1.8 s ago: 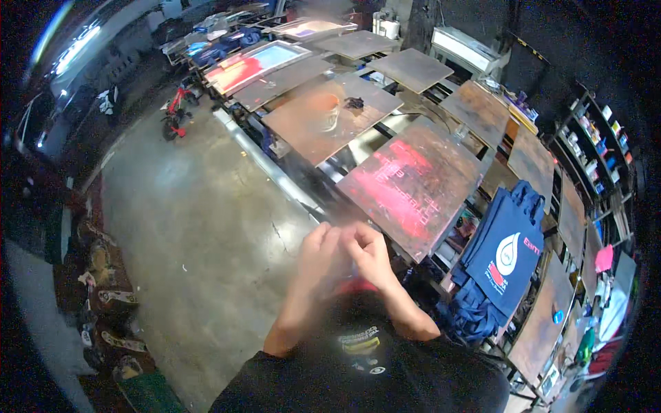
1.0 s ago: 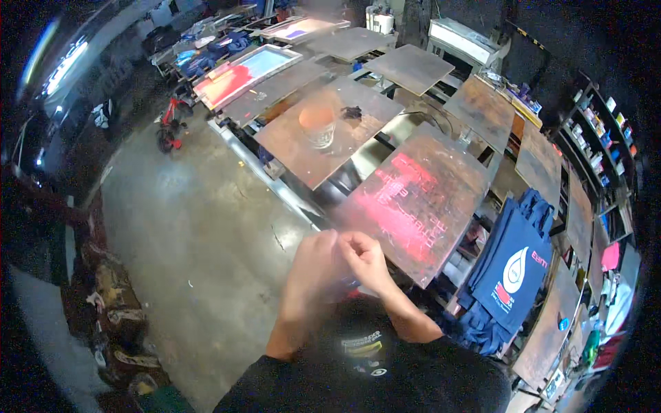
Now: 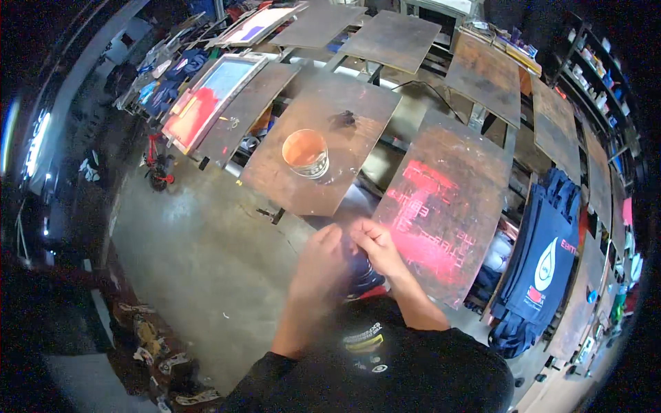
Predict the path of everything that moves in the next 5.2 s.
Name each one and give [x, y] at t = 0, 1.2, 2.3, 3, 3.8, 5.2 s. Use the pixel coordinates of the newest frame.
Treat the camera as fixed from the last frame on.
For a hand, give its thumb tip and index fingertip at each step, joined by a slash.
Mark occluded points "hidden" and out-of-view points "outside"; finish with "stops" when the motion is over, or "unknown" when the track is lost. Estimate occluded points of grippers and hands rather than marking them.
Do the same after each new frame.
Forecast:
navy tote bag with white droplet logo: [357, 271] [314, 276] [303, 331] [339, 323] [410, 293] [457, 221]
left hand: [338, 232]/[343, 233] [290, 230]/[299, 222] [266, 273]/[272, 280] [308, 283]/[310, 280] [448, 298]/[471, 283] [379, 176]/[385, 170]
right hand: [352, 233]/[350, 237] [393, 315]/[397, 303] outside/[382, 408] [388, 367]/[397, 362] [445, 336]/[445, 337] [518, 283]/[518, 277]

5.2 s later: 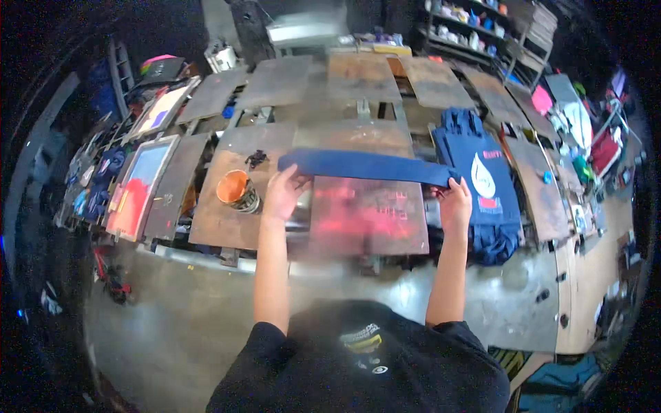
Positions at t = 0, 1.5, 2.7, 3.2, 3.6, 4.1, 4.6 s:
navy tote bag with white droplet logo: [368, 167] [366, 217] [366, 181] [360, 215] [362, 216] [357, 186] [360, 197]
left hand: [294, 168]/[298, 164] [340, 221]/[332, 204] [320, 172]/[321, 167] [312, 256]/[316, 250] [310, 255]/[314, 248] [307, 171]/[311, 167] [301, 231]/[305, 222]
right hand: [450, 182]/[447, 178] [345, 212]/[354, 191] [425, 181]/[425, 178] [410, 249]/[409, 246] [410, 253]/[410, 247] [420, 186]/[421, 187] [408, 241]/[408, 236]

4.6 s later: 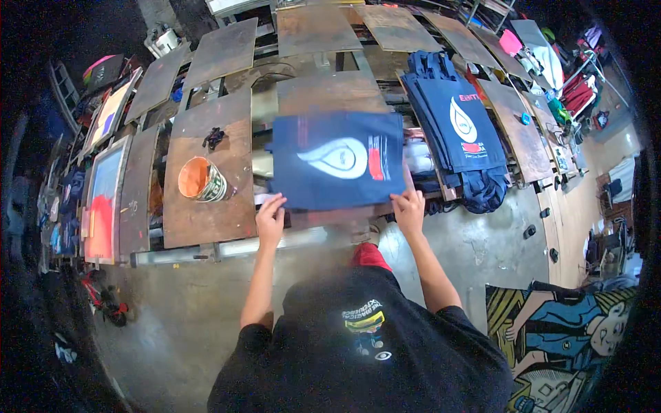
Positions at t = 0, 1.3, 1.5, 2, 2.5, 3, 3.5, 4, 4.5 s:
navy tote bag with white droplet logo: [338, 160] [343, 170] [342, 174] [344, 175] [338, 177] [339, 178] [337, 180] [338, 178] [345, 176]
left hand: [280, 209]/[283, 198] [260, 187]/[256, 183] [261, 201]/[257, 196] [282, 204]/[261, 195] [265, 216]/[266, 216] [282, 229]/[279, 229] [280, 228]/[277, 229] [277, 229]/[276, 230] [311, 203]/[294, 195]
right hand: [397, 200]/[396, 194] [397, 212]/[396, 208] [397, 211]/[396, 207] [394, 214]/[395, 207] [396, 209]/[396, 204] [403, 199]/[406, 200] stops

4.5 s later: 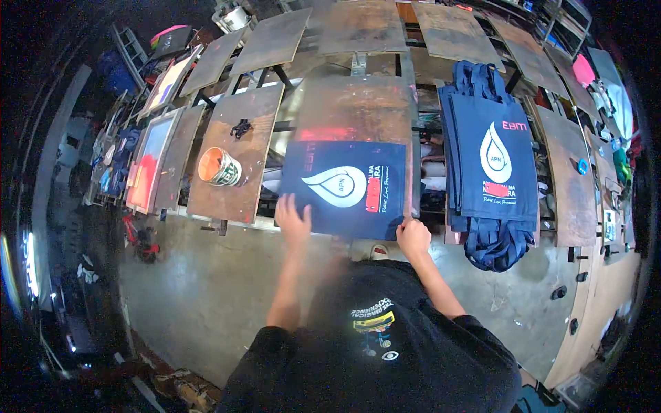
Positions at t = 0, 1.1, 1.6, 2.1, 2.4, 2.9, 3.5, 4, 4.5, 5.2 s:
navy tote bag with white droplet logo: [343, 189] [339, 183] [333, 186] [334, 184] [341, 186] [345, 185] [338, 189] [335, 189] [302, 217] [302, 217]
left hand: [304, 208]/[289, 197] [334, 208]/[312, 187] stops
right hand: [401, 226]/[407, 226] [353, 218]/[357, 183] [326, 184]/[326, 160] [338, 224]/[333, 198] [370, 246]/[365, 222] [381, 251]/[377, 222] [382, 255]/[379, 220] [378, 236]/[382, 213] [231, 256]/[227, 245] [188, 302]/[170, 292]

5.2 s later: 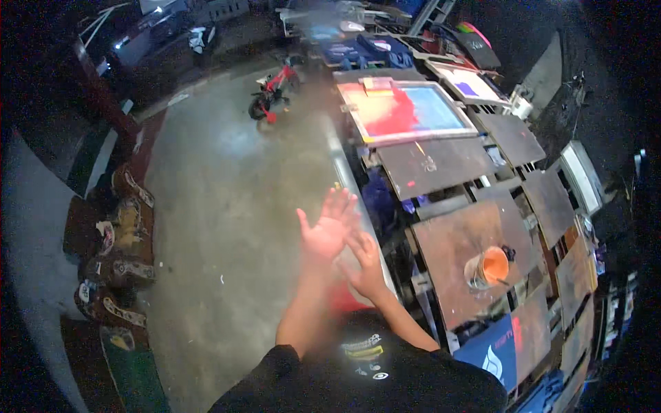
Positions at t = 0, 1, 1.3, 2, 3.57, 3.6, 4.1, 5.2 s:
screen printing frame with red ink and squeegee: [405, 109] [405, 109] [405, 109] [405, 109] [408, 132] [407, 132] [407, 131] [419, 145]
left hand: [296, 209]/[334, 189] [247, 143]/[274, 117] [256, 99]/[286, 77] [288, 84]/[322, 75] [352, 110]/[346, 119] [353, 108]/[347, 118] [357, 99]/[353, 113] [354, 105]/[354, 116]
right hand: [340, 263]/[344, 235] [317, 189]/[316, 175] [323, 140]/[325, 129] [316, 122]/[318, 126] [384, 187]/[397, 206] [384, 187]/[397, 207] [396, 181]/[392, 199] [395, 204]/[397, 208]

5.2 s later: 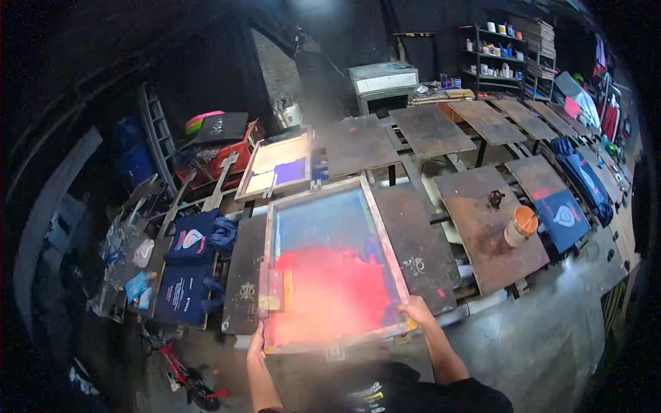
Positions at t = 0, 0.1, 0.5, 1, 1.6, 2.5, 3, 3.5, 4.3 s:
screen printing frame with red ink and squeegee: [328, 263] [326, 263] [341, 258] [394, 284] [453, 291] [516, 242] [498, 206] [498, 189] [514, 184]
left hand: [259, 320]/[268, 322] [261, 324]/[269, 324] [269, 343]/[277, 338] [283, 357]/[296, 353] [330, 309]/[343, 313] [429, 264]/[433, 272] [435, 238]/[437, 249] [454, 233]/[455, 245] [478, 230]/[473, 245]
right hand: [397, 307]/[398, 305] [404, 307]/[402, 302] [428, 318]/[426, 310] [466, 380]/[469, 369] [455, 408]/[463, 399] [540, 338]/[541, 333] [550, 262]/[549, 265] [553, 220]/[552, 223] [560, 208]/[559, 211]

